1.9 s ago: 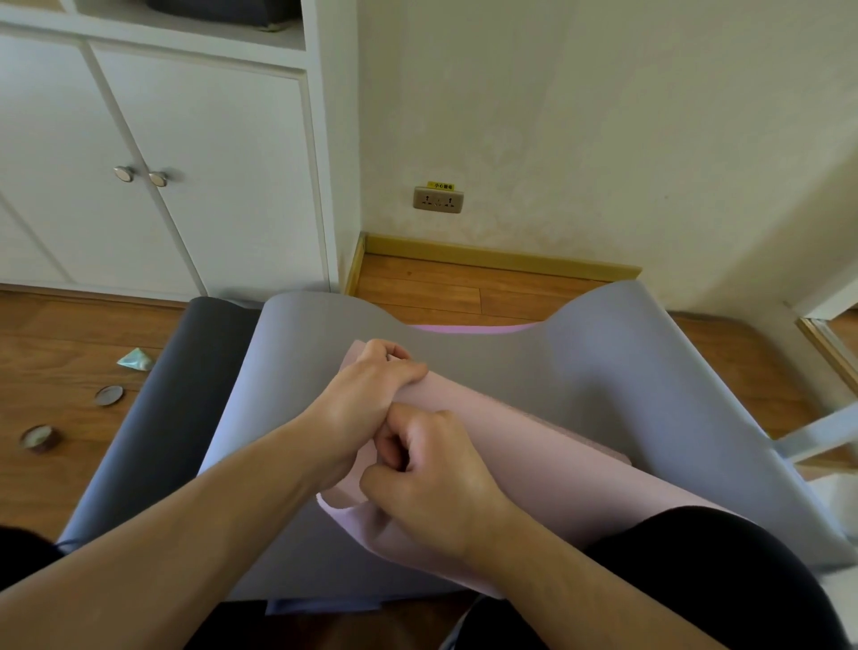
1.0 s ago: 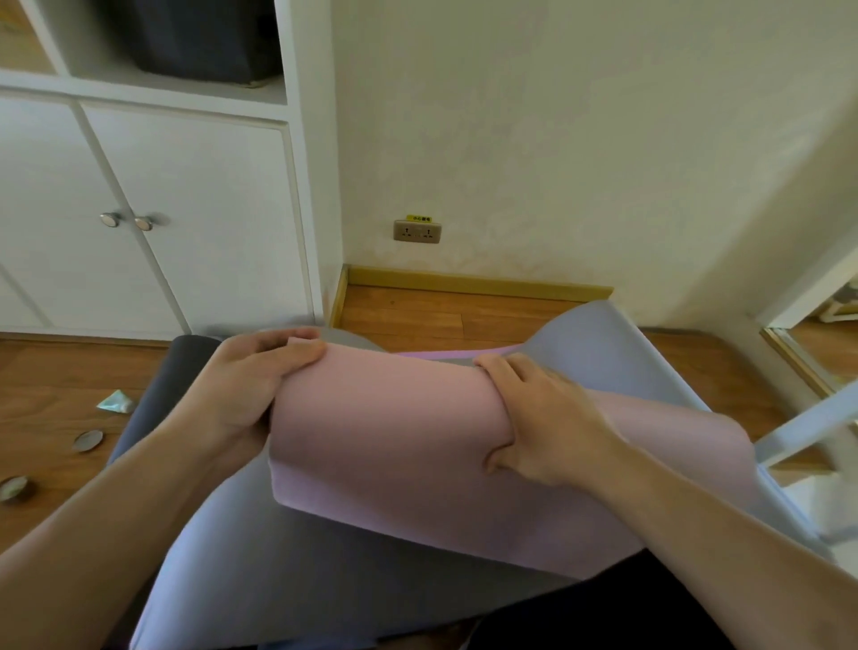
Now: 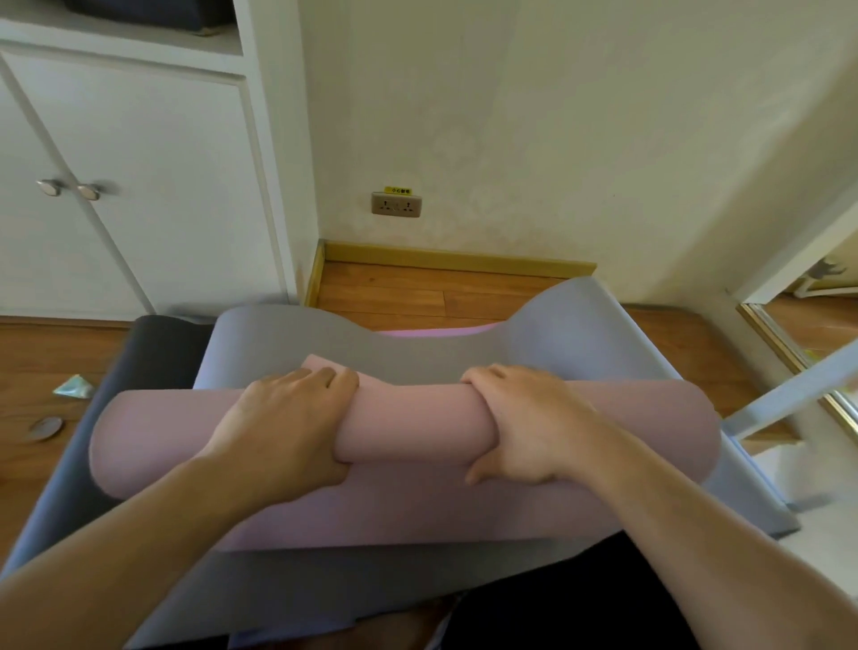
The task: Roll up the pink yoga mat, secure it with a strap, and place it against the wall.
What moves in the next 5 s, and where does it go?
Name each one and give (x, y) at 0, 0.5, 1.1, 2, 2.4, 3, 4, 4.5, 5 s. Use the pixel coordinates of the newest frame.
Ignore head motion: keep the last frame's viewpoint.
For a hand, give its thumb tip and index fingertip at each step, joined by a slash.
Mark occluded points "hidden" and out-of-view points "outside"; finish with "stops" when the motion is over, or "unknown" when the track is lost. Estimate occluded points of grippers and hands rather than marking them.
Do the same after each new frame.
pink yoga mat: (409, 442) (414, 450) (421, 457) (403, 453) (403, 454) (416, 454) (409, 450) stops
left hand: (348, 465)/(351, 401) (356, 489)/(361, 418) (366, 488)/(375, 419) (369, 485)/(374, 410) (367, 488)/(376, 419) (374, 489)/(390, 407) (386, 476)/(396, 398) stops
right hand: (461, 476)/(464, 393) (503, 493)/(493, 426) (490, 486)/(477, 433) (486, 498)/(473, 427) (471, 507)/(461, 423) (471, 498)/(469, 442) (473, 504)/(465, 425) (481, 498)/(477, 437) (469, 496)/(461, 419)

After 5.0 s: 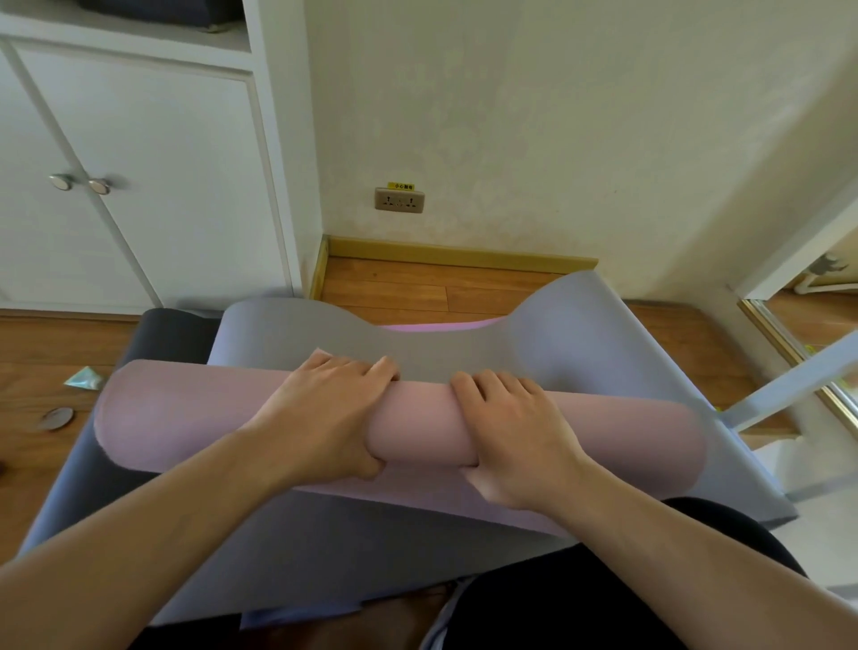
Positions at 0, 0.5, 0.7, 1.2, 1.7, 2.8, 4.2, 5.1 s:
pink yoga mat: (413, 432) (406, 428) (415, 427) (403, 428) (399, 431) (393, 439) (351, 413) (342, 423)
left hand: (391, 458)/(400, 387) (379, 451)/(389, 389) (376, 471)/(382, 392) (378, 465)/(380, 392) (384, 465)/(389, 392) (374, 468)/(383, 391) (323, 448)/(324, 373) (323, 461)/(325, 379)
right hand: (472, 476)/(464, 403) (460, 480)/(458, 396) (472, 467)/(464, 408) (463, 470)/(455, 405) (462, 470)/(452, 404) (443, 480)/(438, 405) (397, 434)/(390, 373) (387, 448)/(377, 369)

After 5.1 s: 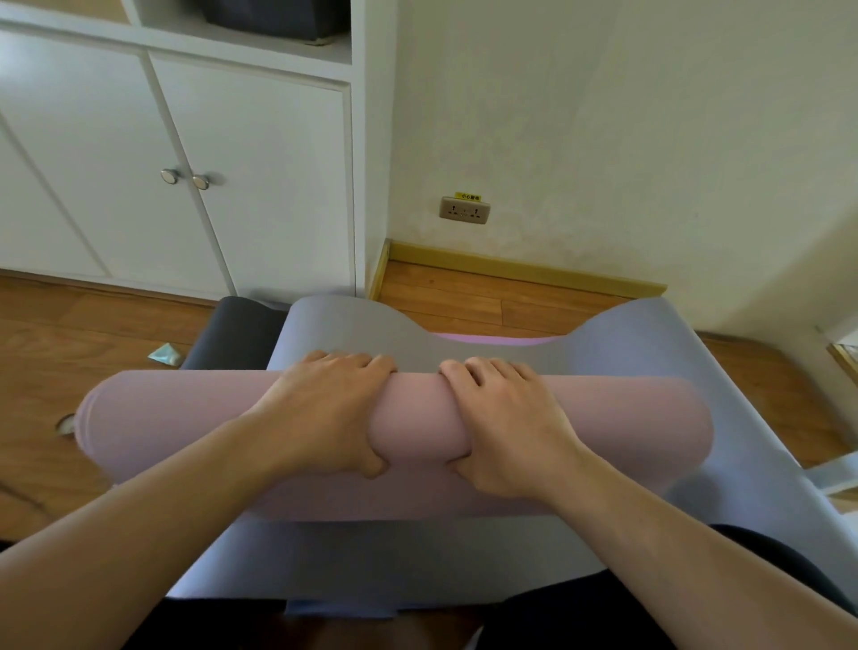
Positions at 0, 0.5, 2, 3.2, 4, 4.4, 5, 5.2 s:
pink yoga mat: (413, 432) (413, 428) (424, 428) (421, 433) (416, 423) (422, 422) (429, 420) (423, 430)
right hand: (454, 462)/(449, 381) (451, 470)/(445, 370) (454, 462)/(445, 351) (440, 484)/(442, 364) (450, 475)/(442, 369) (447, 481)/(443, 360) (444, 484)/(447, 350) (451, 477)/(439, 368)

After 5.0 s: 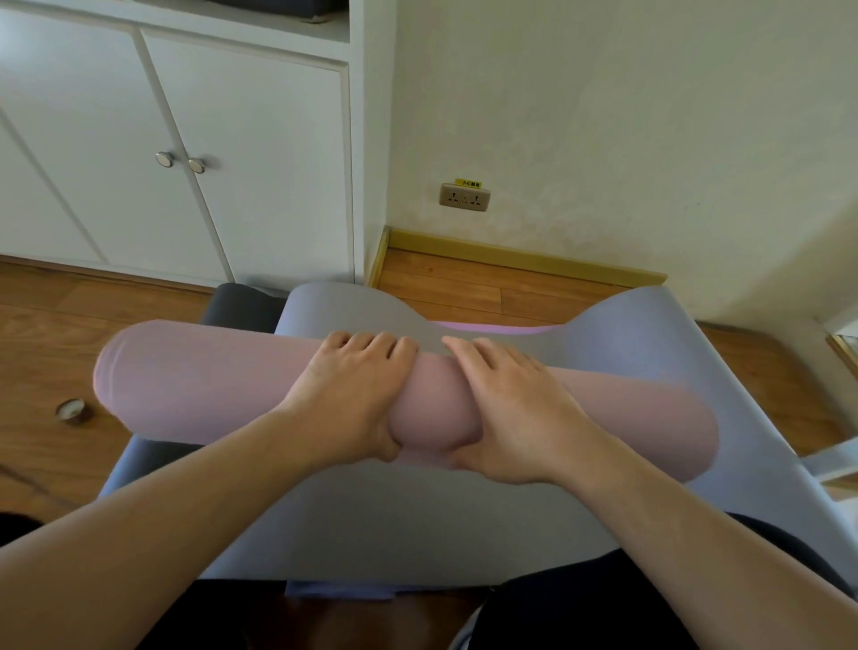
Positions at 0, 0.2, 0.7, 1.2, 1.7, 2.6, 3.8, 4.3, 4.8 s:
pink yoga mat: (426, 405) (421, 414) (422, 426) (427, 416) (444, 281) (457, 293) (416, 395) (409, 403) (410, 402)
left hand: (403, 448)/(409, 365) (407, 459)/(407, 374) (406, 459)/(409, 375) (414, 438)/(425, 356) (382, 320)/(373, 293) (406, 346)/(401, 306) (404, 453)/(400, 365) (395, 450)/(393, 371) (394, 445)/(394, 365)
right hand: (441, 467)/(445, 335) (449, 461)/(437, 352) (449, 478)/(436, 344) (447, 445)/(439, 346) (466, 325)/(503, 265) (468, 352)/(493, 266) (449, 435)/(437, 352) (448, 443)/(430, 351) (444, 445)/(429, 339)

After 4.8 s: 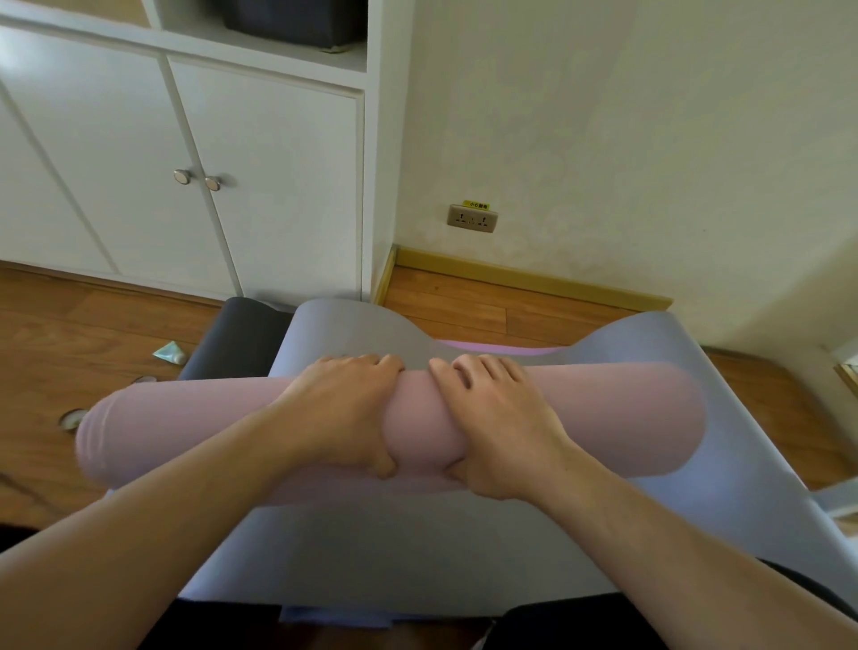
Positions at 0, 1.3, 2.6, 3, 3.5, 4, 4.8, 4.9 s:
pink yoga mat: (416, 426) (434, 437) (441, 354) (448, 341) (459, 324) (459, 348) (443, 356) (434, 326)
left hand: (400, 471)/(401, 389) (403, 506)/(419, 381) (461, 496)/(444, 491) (430, 454)/(434, 405) (401, 415)/(394, 463) (421, 449)/(439, 348) (407, 405)/(401, 321) (425, 373)/(389, 302)
right hand: (449, 471)/(437, 363) (445, 481)/(444, 384) (466, 406)/(487, 313) (472, 392)/(501, 300) (491, 370)/(533, 286) (465, 405)/(488, 326) (436, 410)/(471, 320) (448, 385)/(489, 305)

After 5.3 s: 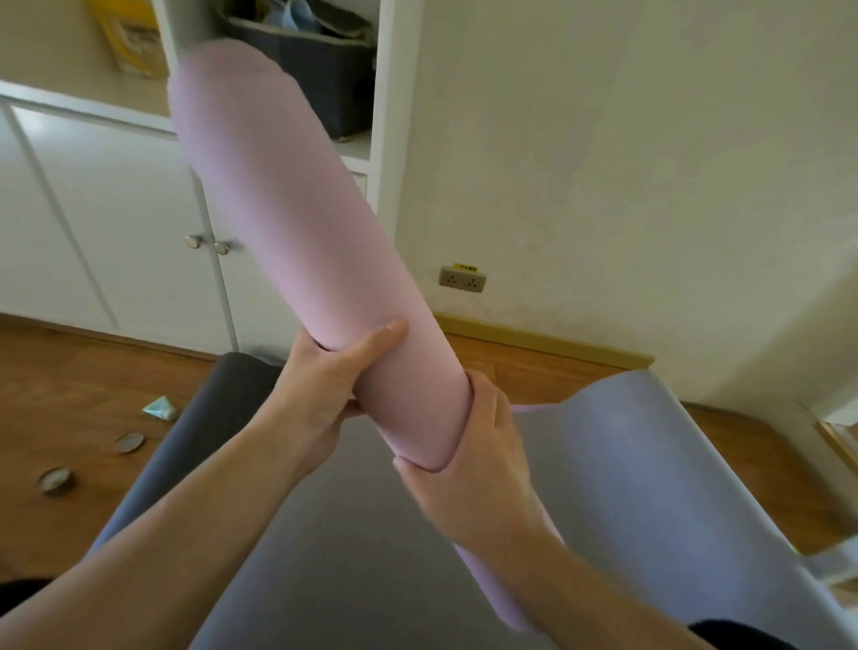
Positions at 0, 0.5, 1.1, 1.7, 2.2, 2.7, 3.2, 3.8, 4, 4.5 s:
pink yoga mat: (382, 348) (461, 407) (537, 417) (540, 464) (555, 479) (577, 488) (597, 495) (588, 478) (599, 473) (627, 467)
left hand: (412, 332)/(369, 309) (468, 509)/(432, 384) (682, 306)/(584, 190) (578, 369)/(543, 340) (598, 387)/(560, 365) (623, 385)/(593, 369) (658, 395)/(603, 391) (604, 326)/(624, 351) (638, 359)/(613, 346) (723, 494)/(684, 372)
right hand: (391, 459)/(461, 375) (471, 437)/(494, 335) (510, 460)/(554, 334) (523, 474)/(535, 390) (586, 392)/(565, 392) (606, 401)/(605, 407) (635, 407)/(655, 438) (549, 462)/(622, 384) (573, 469)/(638, 381) (687, 491)/(708, 389)

